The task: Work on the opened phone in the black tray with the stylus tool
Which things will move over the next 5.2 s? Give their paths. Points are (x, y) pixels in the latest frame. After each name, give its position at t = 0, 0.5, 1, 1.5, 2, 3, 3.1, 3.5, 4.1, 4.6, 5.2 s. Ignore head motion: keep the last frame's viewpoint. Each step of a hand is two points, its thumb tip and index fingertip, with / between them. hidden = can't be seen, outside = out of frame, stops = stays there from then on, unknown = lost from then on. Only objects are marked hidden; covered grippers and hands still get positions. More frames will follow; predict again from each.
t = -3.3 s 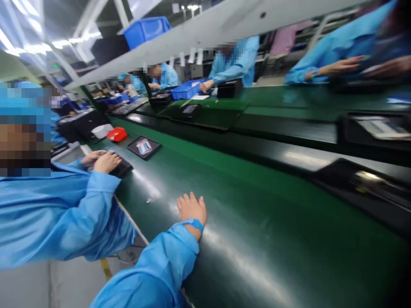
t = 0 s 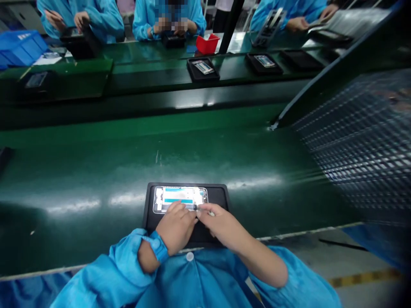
cream stylus tool: (209, 213) (217, 217) (210, 212) (209, 212) (208, 211) (208, 212) (207, 212) (208, 205) (208, 196) stops
left hand: (193, 218)/(195, 216) (191, 215)/(195, 215) (191, 215)/(195, 215) (192, 214)/(194, 215) (192, 214)/(194, 214) (191, 215)/(195, 215) (191, 215)/(195, 215) (184, 213)/(191, 212) (189, 194)/(194, 188) (182, 195)/(186, 198) (188, 197)/(191, 193)
right hand: (199, 210)/(195, 207) (216, 196)/(215, 190) (216, 209)/(219, 199) (214, 208)/(211, 200) (214, 208)/(214, 199) (215, 211)/(215, 201) (213, 210)/(209, 204) (195, 207)/(190, 210) (223, 180)/(215, 180) (217, 179)/(210, 180) (217, 179)/(212, 180)

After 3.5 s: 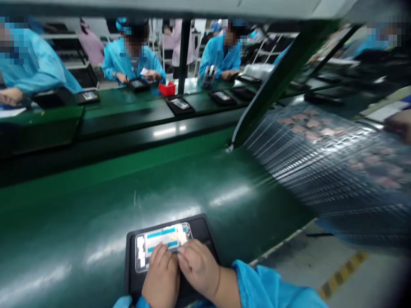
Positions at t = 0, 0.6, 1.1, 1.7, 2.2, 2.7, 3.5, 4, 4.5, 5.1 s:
cream stylus tool: (193, 245) (193, 233) (191, 236) (191, 234) (187, 230) (187, 229) (186, 226) stops
left hand: (172, 261)/(179, 257) (175, 235)/(178, 226) (168, 237)/(173, 239) (175, 239)/(177, 233) (175, 240)/(177, 234) (173, 240)/(177, 233) (170, 242)/(178, 229) (170, 237)/(175, 230) (173, 234)/(175, 228) (172, 239)/(177, 233)
right hand: (180, 253)/(177, 258) (202, 214)/(196, 212) (196, 214)/(192, 213) (196, 214)/(193, 213) (191, 216)/(189, 211) (190, 218)/(188, 211) (171, 233)/(167, 234) (191, 206)/(188, 204) (191, 205)/(189, 203) (193, 207)/(191, 205)

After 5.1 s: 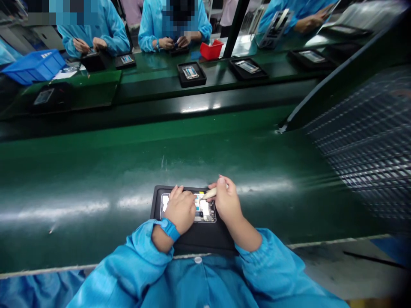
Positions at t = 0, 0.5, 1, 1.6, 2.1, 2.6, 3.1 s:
left hand: (192, 201)/(197, 198) (197, 206)/(198, 203) (199, 214)/(199, 204) (201, 216)/(198, 205) (204, 221)/(198, 205) (205, 225)/(198, 204) (206, 226)/(198, 202)

